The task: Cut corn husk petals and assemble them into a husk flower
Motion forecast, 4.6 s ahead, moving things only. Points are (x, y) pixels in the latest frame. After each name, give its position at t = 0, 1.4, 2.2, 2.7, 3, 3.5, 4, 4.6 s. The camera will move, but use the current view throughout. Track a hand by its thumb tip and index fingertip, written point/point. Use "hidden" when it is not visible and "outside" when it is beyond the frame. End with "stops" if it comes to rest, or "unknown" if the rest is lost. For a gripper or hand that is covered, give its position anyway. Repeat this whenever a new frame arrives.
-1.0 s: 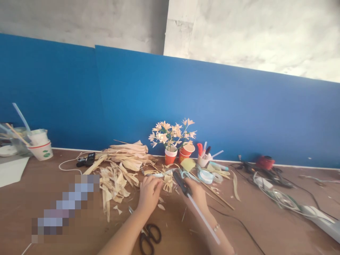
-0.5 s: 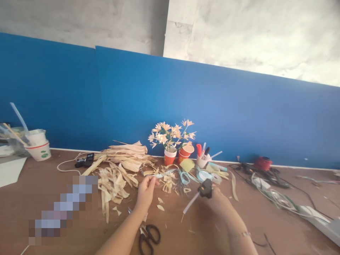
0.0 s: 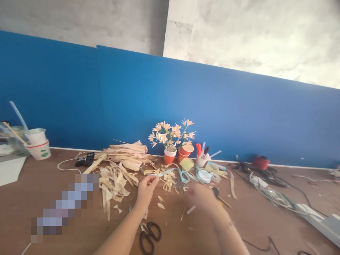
small husk flower: (156, 178) (162, 182) (163, 181) (163, 178) (164, 178) (165, 180) stops
small husk petal: (160, 198) (164, 182) hidden hidden hidden hidden hidden hidden
left hand: (159, 177)/(158, 179) (162, 181)/(161, 187) (162, 181)/(161, 188) (161, 181)/(163, 182) (160, 182)/(164, 182) (162, 184)/(163, 180) (160, 183)/(162, 184) (159, 184)/(162, 185)
right hand: (192, 196)/(188, 197) (167, 182)/(166, 183) (167, 181)/(167, 183) (166, 179)/(166, 183) (167, 178)/(168, 185) (168, 177)/(168, 186) (168, 180)/(169, 187) (166, 181)/(167, 187)

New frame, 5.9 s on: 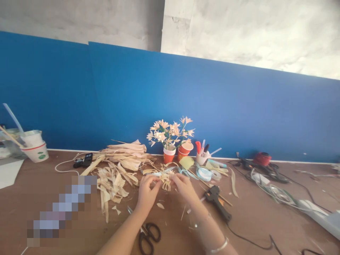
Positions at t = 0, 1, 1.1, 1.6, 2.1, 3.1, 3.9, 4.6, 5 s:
black hot glue gun: (214, 196) (188, 183) (172, 187) (165, 189) (164, 189) (164, 190) (176, 181) (212, 194) (213, 196)
small husk flower: (164, 178) (153, 179) (152, 179) (154, 180) (154, 179) (154, 180) (157, 179) (152, 178) (152, 178)
left hand: (159, 181)/(160, 183) (154, 177)/(155, 180) (152, 177)/(153, 180) (154, 178)/(154, 181) (154, 178)/(154, 181) (153, 178)/(154, 181) (156, 180)/(159, 181) (152, 177)/(153, 181) (152, 178)/(153, 181)
right hand: (173, 175)/(173, 182) (183, 183)/(184, 185) (172, 189)/(172, 191) (168, 197)/(164, 192) (168, 196)/(162, 189) (168, 197)/(163, 191) (169, 185)/(171, 190) (217, 203)/(219, 200) (165, 203)/(165, 203)

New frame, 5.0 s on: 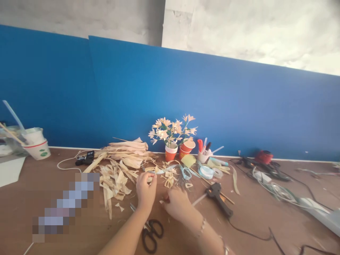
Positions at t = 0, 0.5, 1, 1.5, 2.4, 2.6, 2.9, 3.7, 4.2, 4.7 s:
small husk flower: (154, 176) (160, 181) (164, 183) (166, 182) (167, 178) (168, 180) stops
small husk petal: (161, 202) (166, 184) (166, 184) hidden hidden hidden hidden hidden hidden hidden
left hand: (154, 176)/(154, 178) (158, 181)/(159, 183) (161, 183)/(161, 186) (162, 183)/(163, 187) (162, 180)/(164, 182) (163, 179)/(165, 181) (162, 179)/(165, 181) (166, 183)/(168, 180) stops
right hand: (167, 200)/(167, 200) (170, 184)/(165, 185) (171, 181)/(166, 184) (171, 181)/(168, 183) (175, 175)/(173, 180) (173, 176)/(172, 185) (170, 182)/(171, 189) (173, 185)/(173, 187) stops

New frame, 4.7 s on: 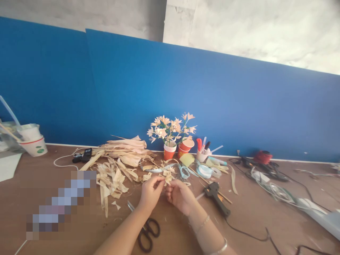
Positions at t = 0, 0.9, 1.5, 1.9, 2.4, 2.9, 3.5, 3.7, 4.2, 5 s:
black-handled scissors: (146, 229) (146, 229) (146, 229) (145, 228) (158, 217) (173, 196) (173, 191) (172, 191) (172, 192) (157, 208)
small husk flower: (167, 180) (167, 181) (166, 181) (158, 169) (151, 161) (153, 170) (160, 172) (161, 174) (161, 175) (160, 168)
left hand: (163, 182)/(166, 181) (166, 182)/(166, 182) (165, 179)/(164, 182) (159, 169)/(157, 172) (154, 163)/(152, 164) (154, 168)/(153, 170) (161, 174)/(158, 175) (163, 176)/(160, 177) (162, 176)/(160, 177) (160, 169)/(160, 171)
right hand: (169, 183)/(169, 185) (169, 178)/(171, 185) (171, 176)/(171, 182) (150, 237)/(150, 228) (162, 228)/(156, 220) (170, 205)/(167, 192) (170, 199)/(169, 192) (170, 198)/(169, 192) (170, 198)/(169, 193) (159, 216)/(157, 204)

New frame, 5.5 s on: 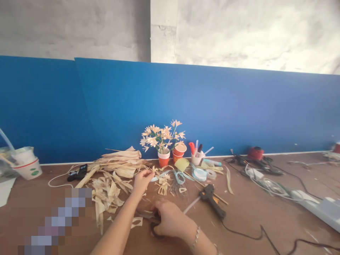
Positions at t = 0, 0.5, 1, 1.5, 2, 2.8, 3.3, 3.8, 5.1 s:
black-handled scissors: (154, 218) (154, 219) (154, 219) (154, 218) (153, 218) (150, 227) (150, 227) (150, 227) (153, 218)
small husk flower: (153, 172) (154, 175) (156, 177) (156, 176) (159, 173) (164, 177) (159, 190) hidden hidden
left hand: (155, 173)/(154, 175) (154, 176)/(155, 177) (155, 179)/(158, 182) (154, 180)/(156, 180) (156, 175)/(159, 174) (163, 178)/(163, 184) (161, 188)/(161, 194) (139, 170)/(141, 169) (126, 182)/(130, 183)
right hand: (155, 236)/(152, 214) (156, 234)/(153, 215) (156, 232)/(153, 216) (157, 231)/(153, 216) (156, 230)/(152, 215) (170, 184)/(168, 177) (165, 194)/(162, 195) (171, 177)/(171, 181) (158, 226)/(149, 222)

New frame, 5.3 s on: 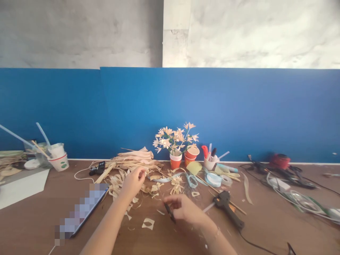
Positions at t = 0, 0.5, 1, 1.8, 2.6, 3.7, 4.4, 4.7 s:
black-handled scissors: (169, 211) (175, 197) (181, 193) (179, 195) (182, 193) (176, 196) (171, 202) (172, 202)
long tapered corn husk piece: (142, 174) (166, 191) (170, 183) (167, 182) (170, 181) (158, 181) stops
left hand: (144, 173)/(146, 171) (162, 192)/(169, 191) (161, 187)/(161, 183) (173, 189)/(167, 192) (171, 182)/(168, 186) (161, 176)/(160, 181) (162, 178)/(162, 183) (161, 177)/(161, 184)
right hand: (172, 218)/(161, 205) (171, 193)/(174, 200) (171, 190)/(176, 194) (169, 190)/(173, 196) (173, 185)/(175, 193) (166, 196)/(170, 200) (163, 200)/(165, 205) (163, 201)/(166, 206)

